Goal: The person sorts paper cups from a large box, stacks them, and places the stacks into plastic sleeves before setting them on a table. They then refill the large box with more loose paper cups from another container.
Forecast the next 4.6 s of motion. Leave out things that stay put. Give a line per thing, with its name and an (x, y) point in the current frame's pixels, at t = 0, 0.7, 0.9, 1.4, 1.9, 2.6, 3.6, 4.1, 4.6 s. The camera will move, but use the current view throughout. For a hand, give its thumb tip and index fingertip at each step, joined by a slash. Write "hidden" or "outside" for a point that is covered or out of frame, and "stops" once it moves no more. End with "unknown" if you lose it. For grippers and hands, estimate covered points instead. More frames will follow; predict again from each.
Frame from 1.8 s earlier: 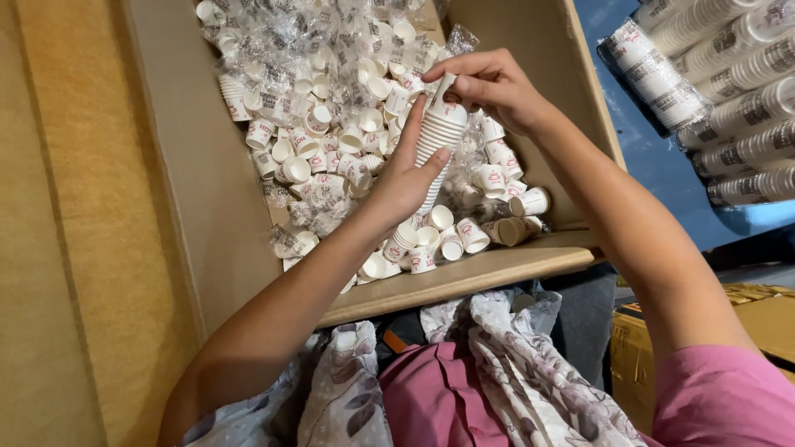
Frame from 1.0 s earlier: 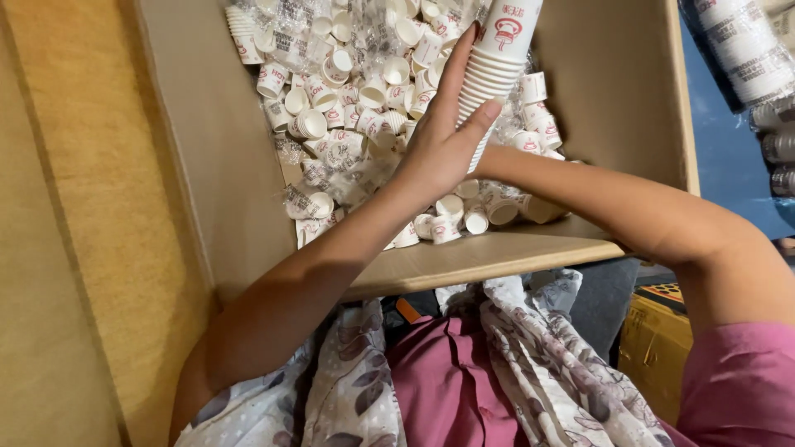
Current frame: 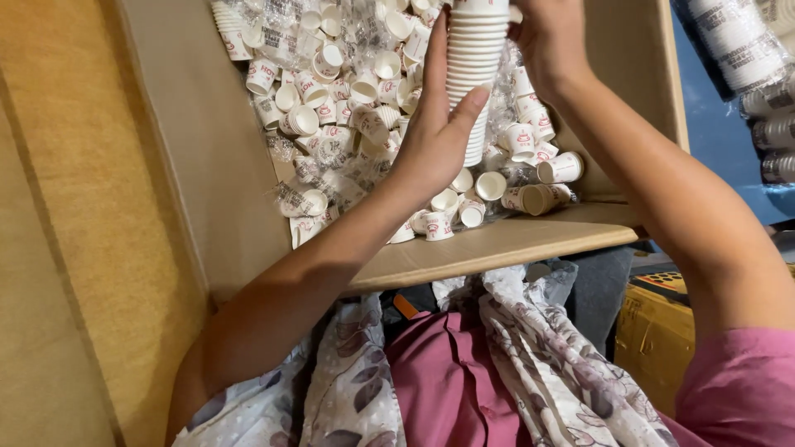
tall stack of paper cups: (473, 68) (489, 68) (487, 66) (477, 60) (528, 26) outside outside stops
clear plastic sleeve: hidden hidden hidden hidden hidden (498, 94) (577, 78) (610, 89) (675, 71)
left hand: (486, 92)/(446, 19) (496, 99)/(461, 22) (490, 101)/(457, 24) (480, 106)/(444, 36) (508, 90)/(452, 10) (501, 119)/(495, 97) (546, 14)/(535, 5) (553, 22)/(539, 12) outside
right hand: (490, 19)/outside (437, 146)/(431, 133) (458, 72)/(453, 57) (509, 21)/outside (499, 130)/(480, 69) (697, 171)/(747, 149) (744, 214)/outside (673, 163)/(674, 157) outside

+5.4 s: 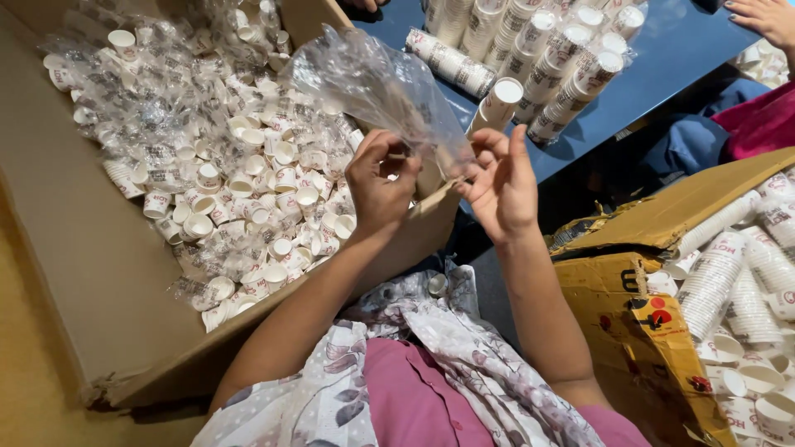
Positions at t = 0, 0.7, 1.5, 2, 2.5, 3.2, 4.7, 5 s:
tall stack of paper cups: (494, 112) (494, 112) (494, 112) (494, 112) (532, 121) (533, 153) (554, 238) (537, 240)
clear plastic sleeve: (379, 93) (395, 224) (467, 192) (502, 114) (532, 120) (529, 156) (549, 239) (531, 241)
left hand: (416, 154)/(411, 147) (410, 158)/(414, 145) (476, 106)/(479, 112) (489, 64)/(492, 74) (483, 109)/(475, 105) (488, 152)/(483, 150) (522, 163)/(523, 163) (535, 166)/(539, 165)
right hand: (524, 132)/(482, 137) (457, 178)/(449, 178) (532, 123)/(517, 137) (543, 66)/(540, 82) (520, 126)/(514, 129) (530, 169)/(538, 163) (610, 160)/(587, 168) (597, 161)/(575, 170)

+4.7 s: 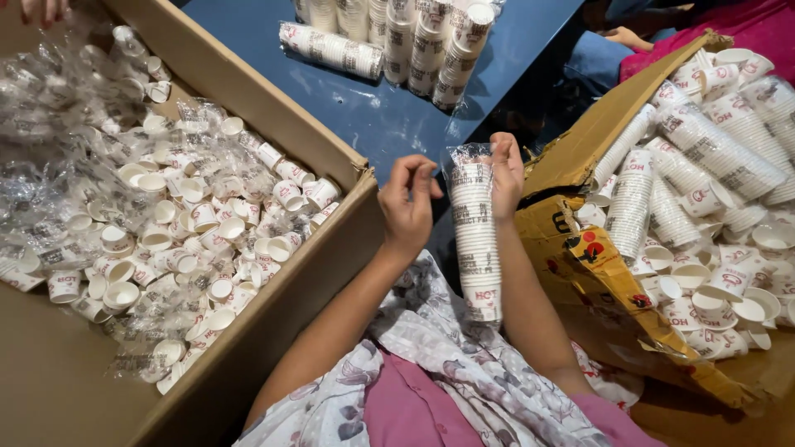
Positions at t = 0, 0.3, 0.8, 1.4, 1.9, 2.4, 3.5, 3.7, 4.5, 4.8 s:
tall stack of paper cups: (476, 236) (458, 248) (437, 274) (434, 269) (438, 267) (437, 274) (457, 246) (475, 160) (453, 48) (464, 43)
clear plastic sleeve: (476, 231) (457, 243) (437, 268) (434, 267) (438, 267) (437, 274) (459, 246) (475, 160) (453, 48) (465, 42)
left hand: (427, 166)/(429, 164) (438, 169)/(443, 165) (436, 173)/(444, 204) (422, 169)/(427, 197) (402, 172)/(419, 164) (421, 169)/(430, 195) (404, 159)/(418, 162) (393, 156)/(409, 154) (365, 156)/(383, 161) (286, 172)/(304, 179)
right hand: (510, 140)/(492, 151) (497, 146)/(481, 157) (462, 162)/(463, 170) (463, 154)/(461, 164) (434, 170)/(426, 187) (445, 170)/(437, 203) (422, 193)/(453, 173) (424, 167)/(454, 146) (421, 98)/(458, 88) (430, 92)/(465, 82)

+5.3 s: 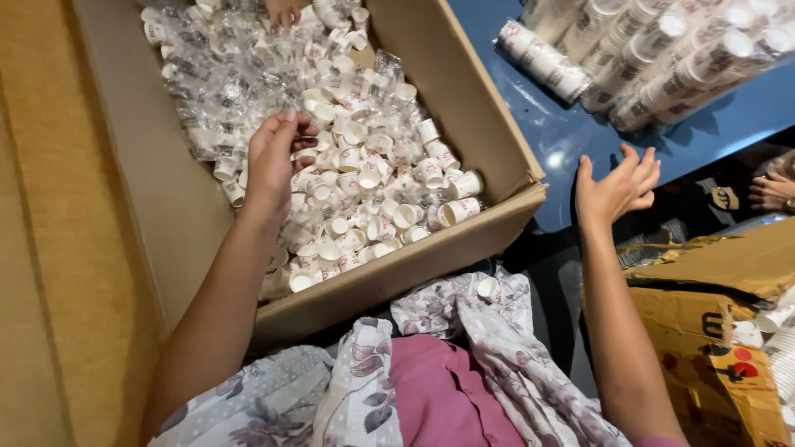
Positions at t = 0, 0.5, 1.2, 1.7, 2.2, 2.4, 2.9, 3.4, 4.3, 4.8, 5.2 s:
short stack of paper cups: hidden hidden hidden hidden (249, 108) (240, 113) (258, 115) (240, 105) (181, 75) (65, 80) (67, 87)
bunch of crumpled plastic sleeves: hidden hidden hidden hidden hidden hidden hidden hidden (262, 78) (237, 47) (182, 59)
left hand: (291, 113)/(304, 121) (233, 99)/(257, 103) (274, 100)/(299, 109) (290, 109)/(306, 118) (228, 100)/(236, 99) (220, 105)/(236, 100) (228, 103)/(250, 103) (236, 97)/(235, 87) (161, 74)/(192, 72) (19, 82)/(76, 66) (24, 93)/(75, 78)
right hand: (580, 159)/(625, 148) (385, 95)/(383, 82) (304, 128)/(320, 128) (352, 184)/(328, 172) (255, 106)/(258, 88) (296, 116)/(290, 110) (337, 206)/(328, 195) (280, 105)/(271, 67) (344, 166)/(329, 123) (338, 54)/(329, 39) (233, 102)/(262, 64)

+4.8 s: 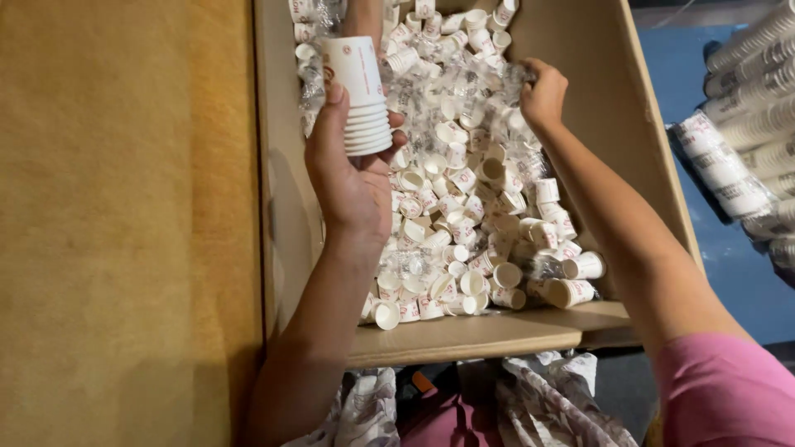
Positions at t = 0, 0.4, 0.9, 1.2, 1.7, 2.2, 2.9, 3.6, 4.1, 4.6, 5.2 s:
short stack of paper cups: (358, 96) (349, 100) (328, 96) (363, 118) (391, 117) (377, 124) (384, 114) (362, 115) (359, 100) (390, 88) (468, 108)
bunch of crumpled plastic sleeves: (503, 87) (427, 78) (429, 106) (425, 128) (412, 170) (400, 205) (436, 115) (398, 186) (404, 303) (675, 207) outside
left hand: (328, 95)/(363, 80) (317, 101)/(353, 88) (304, 97)/(333, 86) (333, 95)/(363, 93) (361, 93)/(393, 93) (353, 105)/(374, 101) (357, 97)/(378, 84) (333, 98)/(356, 91) (331, 96)/(355, 87) (373, 79)/(393, 69) (454, 96)/(466, 95)
right hand: (528, 86)/(523, 68) (401, 106)/(437, 73) (436, 98)/(445, 93) (412, 157)/(388, 143) (386, 194)/(375, 171) (406, 168)/(388, 152) (476, 104)/(481, 95) (405, 161)/(405, 157) (402, 292)/(405, 286) (557, 176)/(555, 163) (633, 179)/(629, 153)

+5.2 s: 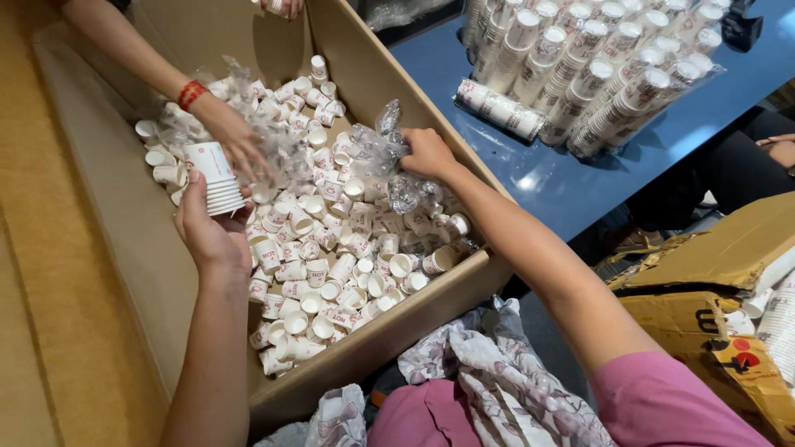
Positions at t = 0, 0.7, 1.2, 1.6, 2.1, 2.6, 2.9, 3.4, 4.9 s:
short stack of paper cups: (216, 178) (224, 179) (221, 181) (220, 182) (223, 181) (221, 181) (221, 180) (228, 180) (266, 179)
bunch of crumpled plastic sleeves: (391, 161) (390, 156) (388, 155) (388, 155) (388, 153) (387, 155) (387, 154) (387, 153) (374, 156)
left hand: (190, 176)/(213, 168) (195, 178)/(223, 163) (188, 178)/(218, 162) (187, 179)/(218, 162) (187, 179)/(222, 162) (186, 180)/(219, 162) (187, 179)/(220, 161) (195, 177)/(228, 163) (249, 174)/(270, 175)
right hand: (407, 159)/(395, 142) (404, 157)/(394, 142) (404, 156)/(393, 142) (403, 156)/(393, 143) (402, 153)/(393, 140) (401, 154)/(393, 141) (401, 154)/(393, 142) (399, 153)/(391, 139) (387, 154)/(384, 140)

